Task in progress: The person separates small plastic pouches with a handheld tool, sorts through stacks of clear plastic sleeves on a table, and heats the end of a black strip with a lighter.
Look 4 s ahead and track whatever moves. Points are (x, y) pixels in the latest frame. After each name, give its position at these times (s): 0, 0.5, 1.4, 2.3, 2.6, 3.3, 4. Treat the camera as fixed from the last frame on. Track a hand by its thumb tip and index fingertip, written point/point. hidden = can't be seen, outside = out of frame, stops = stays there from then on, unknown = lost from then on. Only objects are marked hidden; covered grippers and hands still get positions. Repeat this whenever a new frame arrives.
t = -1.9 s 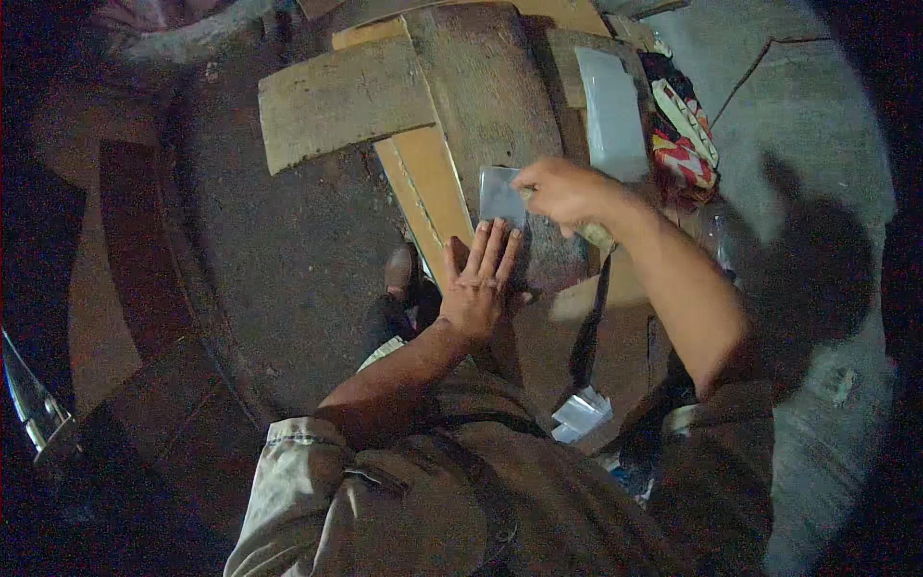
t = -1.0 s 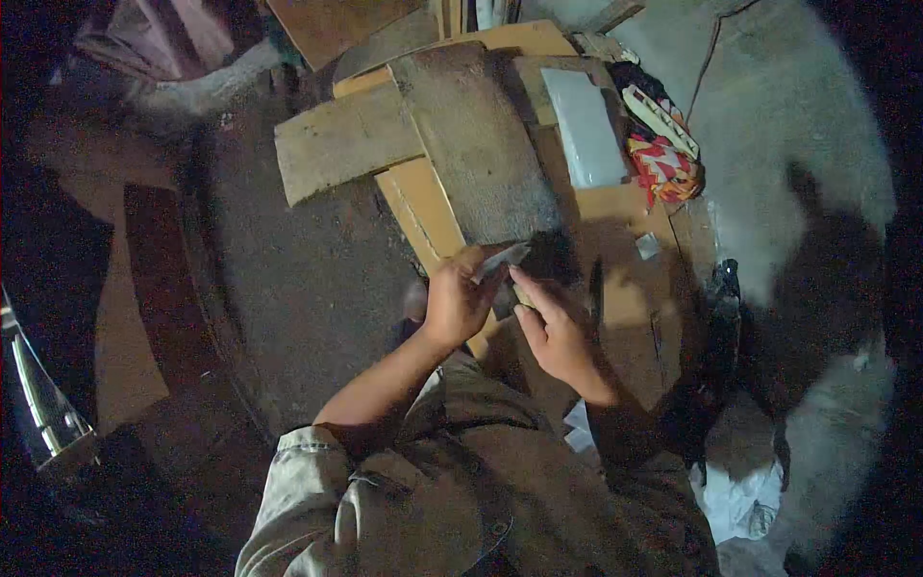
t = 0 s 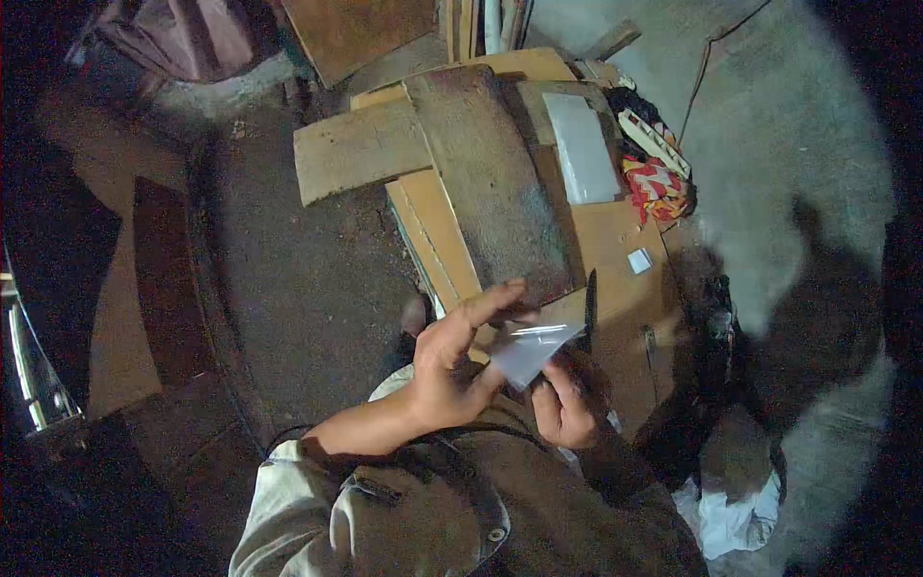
small clear plastic pouch: (534, 351) (539, 340) (533, 332) (520, 321) (513, 315) (511, 305) (500, 307)
left hand: (512, 358)/(513, 287) (494, 350)/(498, 272) (519, 327)/(535, 291) (488, 307)/(504, 295) (470, 291)/(489, 284) (466, 295)/(479, 286) (492, 347)/(482, 282)
right hand: (542, 383)/(537, 356) (542, 378)/(538, 354) (540, 364)/(532, 337) (530, 359)/(526, 333) (524, 350)/(515, 323) (531, 352)/(519, 321) (522, 349)/(517, 320)

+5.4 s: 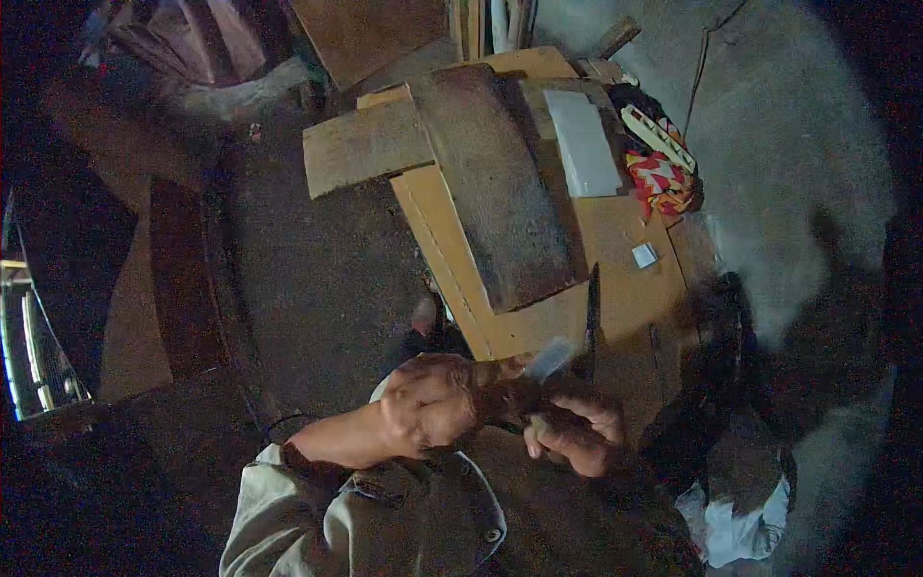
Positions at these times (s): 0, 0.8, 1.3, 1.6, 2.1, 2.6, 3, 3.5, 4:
small clear plastic pouch: (547, 361) (528, 389) (529, 387) (530, 383) (469, 292) (520, 354) (524, 350) (505, 363) (512, 377)
wooden-handled hand tool: hidden hidden hidden hidden (578, 370) (574, 360) (582, 365) (603, 360) (610, 364)
left hand: (486, 413)/(520, 374) (483, 404)/(500, 378) (488, 390)/(496, 368) (483, 391)/(496, 371) (443, 296)/(440, 287) (509, 345)/(504, 320) (507, 353)/(513, 342) (491, 359)/(502, 342) (500, 377)/(508, 362)
right hand: (542, 444)/(537, 407) (528, 420)/(529, 399) (537, 410)/(519, 401) (524, 408)/(510, 402) (563, 386)/(571, 330) (542, 360)/(554, 366) (544, 363)/(558, 367) (566, 357)/(569, 359) (571, 357)/(573, 357)

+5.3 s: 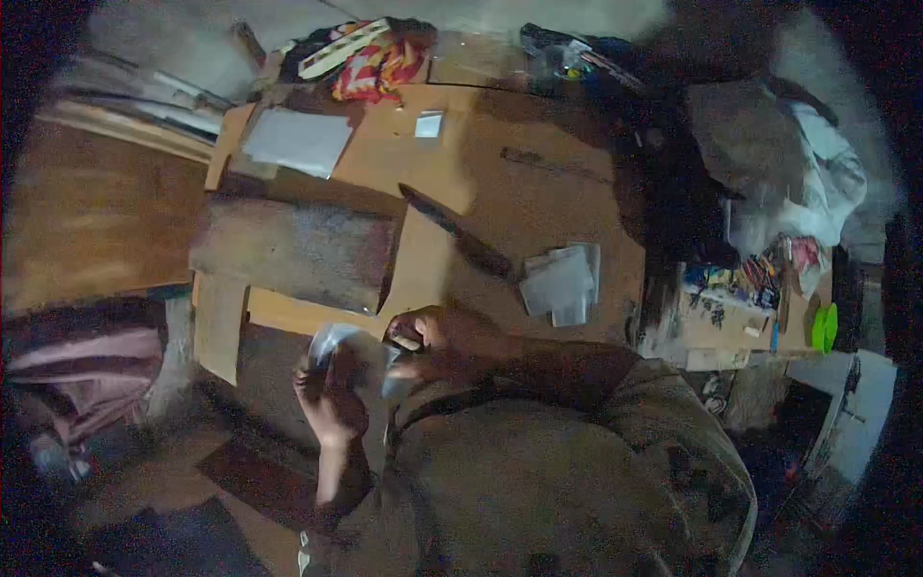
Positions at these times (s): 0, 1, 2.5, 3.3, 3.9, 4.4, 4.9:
small clear plastic pouch: (353, 353) (382, 348) (565, 283) stops
wooden-handled hand tool: (407, 340) (443, 332) hidden hidden hidden hidden hidden
left hand: (344, 357)/(344, 352) (392, 366)/(381, 343) (413, 367)/(405, 349) (403, 376)/(408, 360) (403, 377)/(402, 362) (392, 378)/(400, 375) (398, 376)/(401, 374)
right hand: (398, 374)/(398, 346) (428, 353)/(427, 334) (591, 280)/(594, 270) (599, 219)/(603, 200) (595, 211)/(599, 195) (600, 212)/(604, 197) (565, 210)/(567, 186)

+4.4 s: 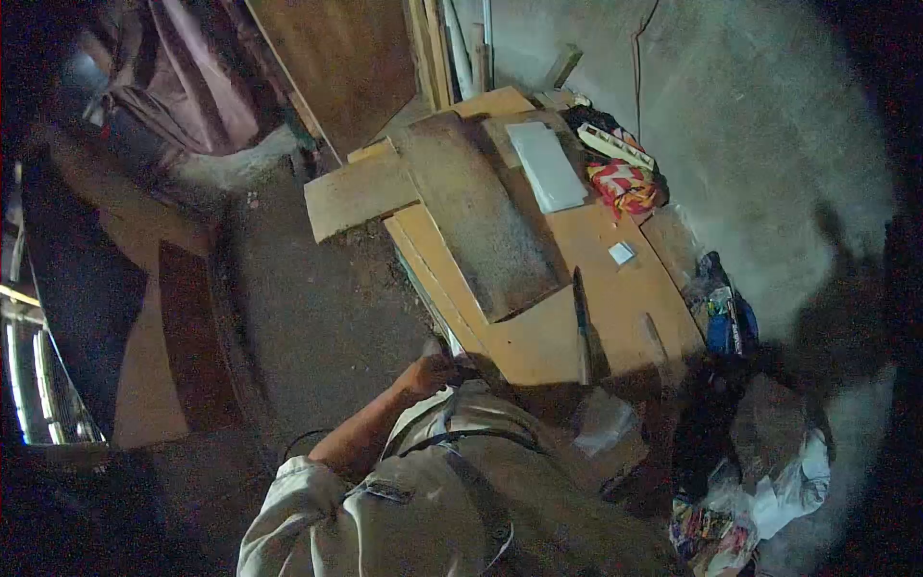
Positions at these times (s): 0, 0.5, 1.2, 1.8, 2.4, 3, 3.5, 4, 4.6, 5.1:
left hand: (458, 372)/(457, 375) (460, 374)/(457, 376) (441, 380)/(437, 381) (412, 370)/(409, 371) (351, 373)/(350, 372) (335, 378)/(337, 375) (328, 369)/(329, 370) (336, 364)/(338, 364) (314, 222)/(319, 223) (318, 252)/(320, 247)
right hand: (658, 399)/(666, 393) (660, 376)/(671, 364) (507, 364)/(517, 340) (504, 332)/(531, 312) unknown

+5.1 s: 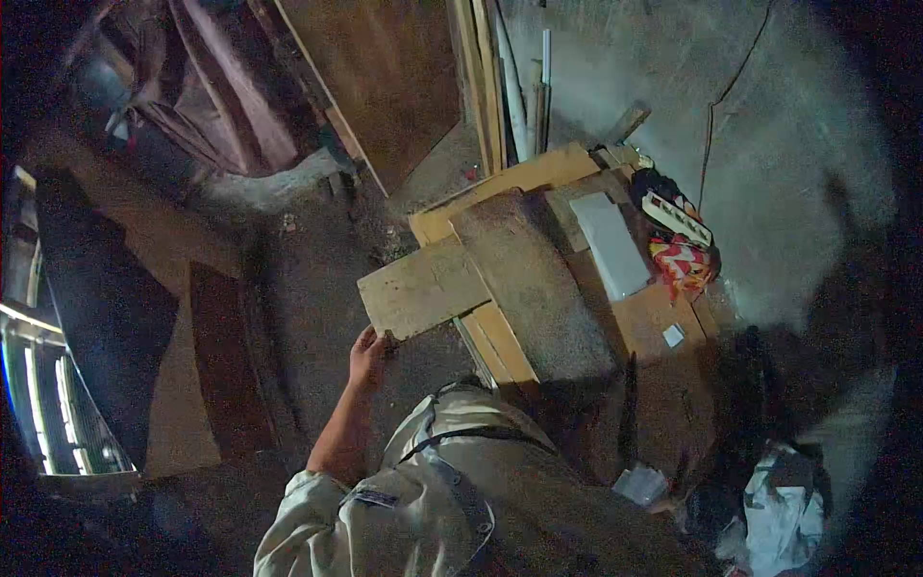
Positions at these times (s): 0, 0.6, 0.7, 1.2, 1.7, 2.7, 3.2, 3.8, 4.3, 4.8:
stack of large clear plastic sleeves: (611, 245) (611, 245) (611, 245) (603, 246) (620, 251) (516, 341) (491, 331) (424, 293) (432, 291) (432, 288)
left hand: (382, 332)/(383, 324) (451, 378)/(451, 383) (449, 384)/(449, 384) (437, 396)/(432, 393) (441, 387)/(438, 388) (522, 376)/(520, 365) (483, 343)/(490, 334) (422, 299)/(413, 289) (424, 306)/(396, 286) (423, 318)/(391, 292)
right hand: (579, 400)/(610, 386) (608, 358)/(641, 338) (614, 322)/(648, 303) (605, 260)/(620, 244) (618, 261)/(644, 231) (533, 370)/(546, 335) (541, 334)/(544, 320) (548, 316)/(575, 288) (554, 310)/(585, 288) (556, 312)/(593, 289)

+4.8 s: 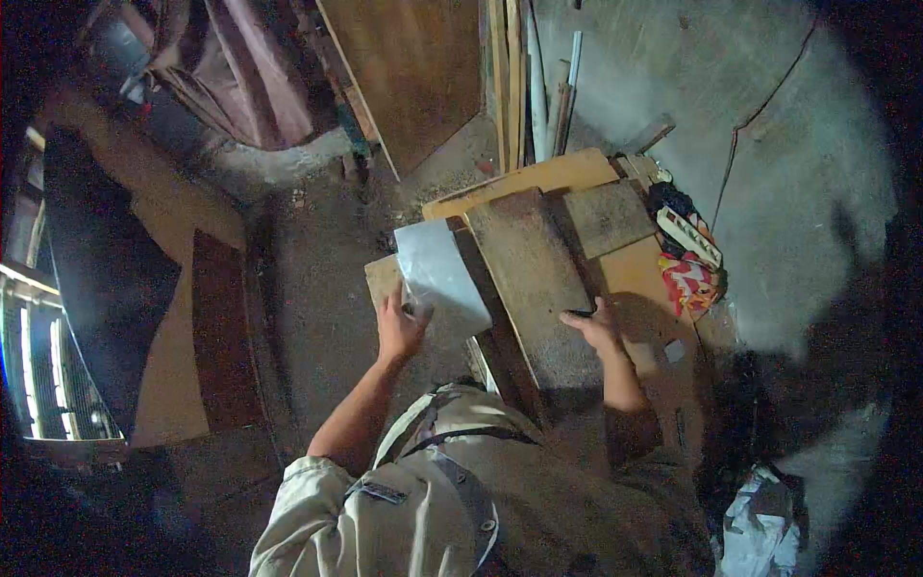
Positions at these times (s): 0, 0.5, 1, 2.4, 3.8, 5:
stack of large clear plastic sleeves: (441, 280) (441, 281) (442, 283) (399, 285) (408, 299) (405, 299)
dark worn wooden board: (539, 291) (542, 295) (543, 296) (549, 301) (554, 254) (550, 245)
left hand: (429, 310)/(399, 280) (420, 320)/(393, 297) (442, 320)/(414, 317) (388, 313)/(386, 308) (391, 320)/(394, 316) (390, 328)/(390, 318)
right hand: (563, 317)/(601, 297) (567, 318)/(599, 304) (569, 314)/(599, 302) (588, 300)/(590, 298) (575, 204)/(595, 209) (531, 243)/(540, 237)

